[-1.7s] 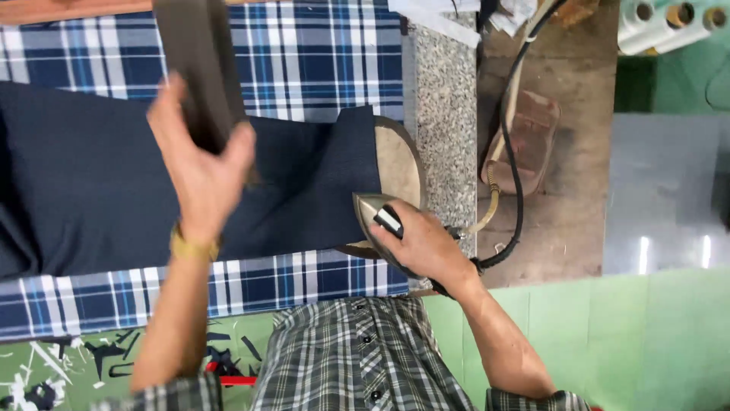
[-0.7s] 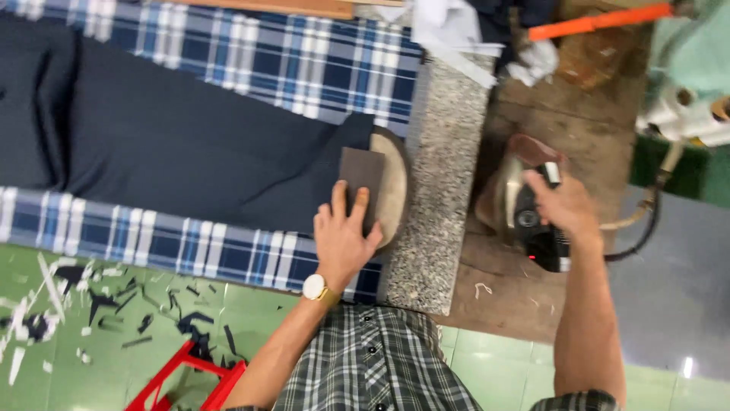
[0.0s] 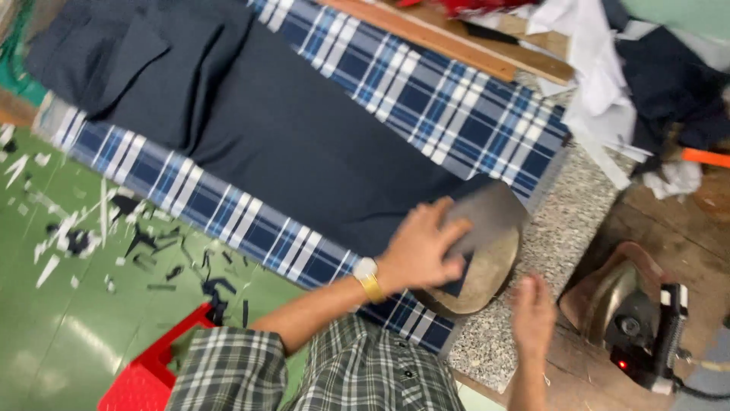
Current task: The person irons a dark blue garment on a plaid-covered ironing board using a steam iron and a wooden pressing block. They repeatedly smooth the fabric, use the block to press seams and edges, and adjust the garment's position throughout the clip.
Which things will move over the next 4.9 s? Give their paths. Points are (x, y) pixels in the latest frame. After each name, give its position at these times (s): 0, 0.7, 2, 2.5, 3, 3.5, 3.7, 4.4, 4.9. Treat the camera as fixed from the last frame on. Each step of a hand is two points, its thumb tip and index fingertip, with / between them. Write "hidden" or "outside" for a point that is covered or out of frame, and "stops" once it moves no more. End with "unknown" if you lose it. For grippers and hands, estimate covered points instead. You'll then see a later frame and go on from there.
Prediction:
dark wooden pressing block: (479, 219) (397, 54) (397, 54) (397, 54) (397, 54) (398, 62) (377, 99) (286, 60) (286, 60)
round beige-topped pressing pad: (477, 263) (549, 310) (507, 117) stops
dark blue trousers: (257, 120) (257, 120) (281, 147) (271, 131) (254, 111) (254, 112) (247, 108) (255, 122) (285, 143)
left hand: (460, 262)/(468, 226) (395, 151)/(400, 138) (424, 281)/(420, 284) (433, 291)/(427, 295) (392, 162)/(392, 143) (395, 87)/(403, 41) (362, 122)/(386, 80) (333, 132)/(328, 126) (429, 288)/(421, 291)
right hand: (525, 279)/(532, 272) (580, 330)/(611, 344) (494, 217)/(509, 201) (508, 213)/(516, 211) (486, 221)/(513, 209) (496, 217)/(511, 211) (497, 216)/(511, 210) (494, 213)/(505, 209) (500, 207)/(509, 206)

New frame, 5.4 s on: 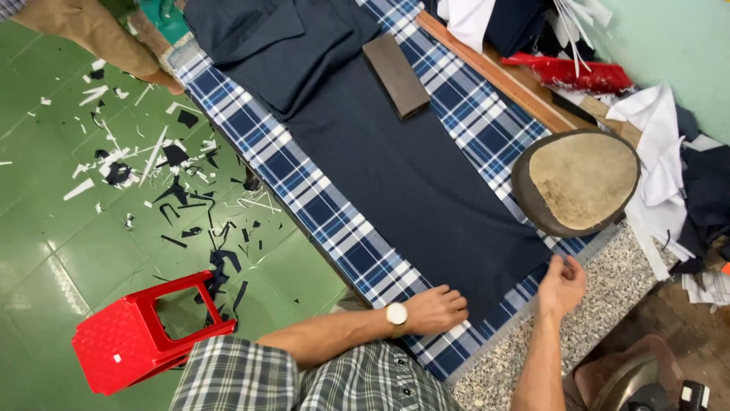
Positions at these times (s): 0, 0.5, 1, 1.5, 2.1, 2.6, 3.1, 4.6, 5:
dark blue trousers: (359, 143) (354, 115) (334, 104) (320, 74) (302, 36) (313, 38) (339, 83) (336, 81) (341, 86)
left hand: (467, 318)/(458, 316) (265, 153)/(264, 151) (281, 52)/(261, 20) outside outside outside (282, 107)/(283, 121) (265, 103)/(269, 108) (263, 103)/(269, 108)
right hand: (560, 255)/(569, 256) (465, 242)/(469, 227) (329, 95)/(337, 79) (312, 98)/(328, 87) (304, 105)/(318, 83) (306, 103)/(316, 83) (309, 98)/(316, 81) (278, 108)/(292, 94) (282, 113)/(292, 95)

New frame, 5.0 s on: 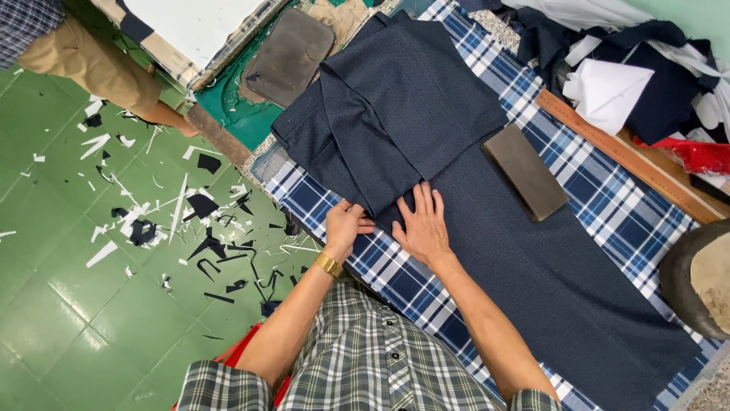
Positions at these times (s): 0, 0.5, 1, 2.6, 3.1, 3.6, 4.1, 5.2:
steam iron: outside outside outside outside outside outside (568, 351) (456, 221)
dark blue trousers: (454, 185) (453, 188) (445, 186) (441, 193) stops
left hand: (361, 206)/(363, 206) (355, 204)/(357, 205) (351, 205)/(355, 211) (367, 239)/(357, 225) (376, 245)/(362, 232) (320, 213)/(302, 208) (305, 183)/(292, 178) (309, 182)/(295, 171)
right hand: (392, 222)/(398, 199) (392, 222)/(393, 204) (389, 222)/(392, 207) outside unknown

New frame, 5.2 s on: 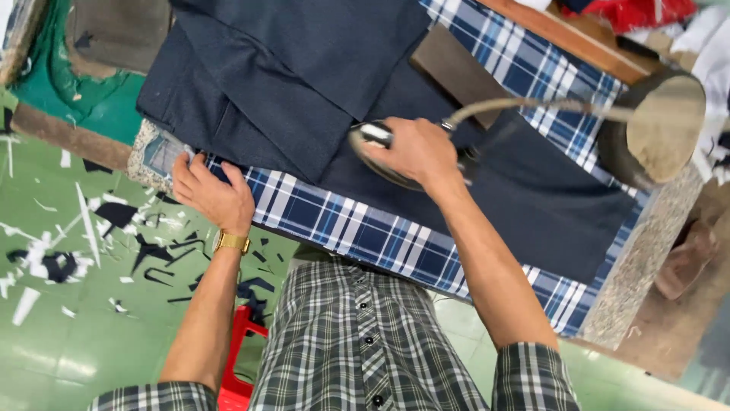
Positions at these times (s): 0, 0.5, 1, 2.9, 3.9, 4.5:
steam iron: (405, 158) (404, 177) (381, 194) (379, 199) (452, 255) (502, 293)
dark wooden pressing block: (460, 75) (460, 75) (460, 75) (448, 91) (391, 187) (384, 198)
left hand: (225, 162)/(203, 155) (225, 161)/(201, 152) (225, 163)/(201, 153) (424, 103)/(430, 71) (369, 209)/(395, 166) (366, 218)/(391, 180)
right hand: (362, 152)/(384, 144) (363, 172)/(384, 167) (338, 204)/(354, 195) (333, 214)/(355, 204) (408, 270)/(424, 266) (473, 294)/(486, 300)

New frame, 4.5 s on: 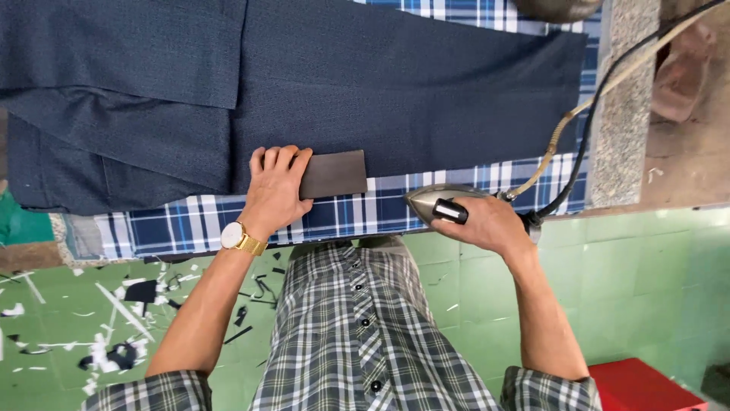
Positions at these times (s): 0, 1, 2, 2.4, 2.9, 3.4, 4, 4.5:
steam iron: (468, 211) (357, 172) (511, 169) (473, 174) (413, 170) (516, 161) (555, 159) (488, 164)
dark wooden pressing block: (310, 175) (191, 201) (368, 171) (310, 177) (289, 173) (386, 171) (416, 169) (299, 185)
left hand: (308, 202)/(310, 154) (203, 241)/(155, 199) (351, 196)/(356, 150) (295, 208)/(291, 158) (278, 203)/(269, 152) (365, 197)/(366, 150) (386, 182)/(398, 146) (268, 205)/(270, 167)
right hand: (435, 226)/(455, 226) (296, 205)/(325, 191) (474, 183)/(486, 181) (423, 192)/(448, 183) (370, 195)/(388, 187) (476, 187)/(489, 181) (526, 176)/(538, 168) (448, 195)/(445, 170)

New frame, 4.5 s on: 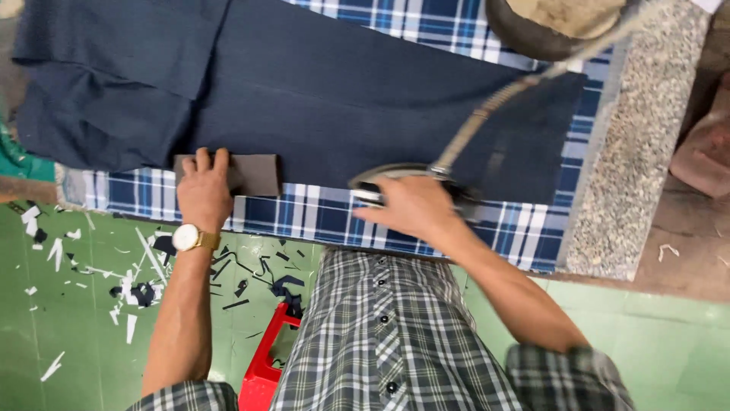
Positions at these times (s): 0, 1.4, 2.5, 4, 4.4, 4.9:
steam iron: (413, 192) (521, 207) (388, 189) (637, 244) outside outside
dark wooden pressing block: (228, 175) (359, 182) (258, 181) (453, 194) (455, 197) (421, 86)
left hand: (212, 188)/(221, 154) (349, 206)/(362, 157) (255, 209)/(252, 161) (442, 216)/(459, 172) (447, 220)/(463, 174) (413, 107)/(428, 53)
right hand: (354, 213)/(372, 189) (469, 216)/(491, 213) (329, 222)/(354, 207) (614, 212)/(633, 237) outside (698, 55)/(703, 49)

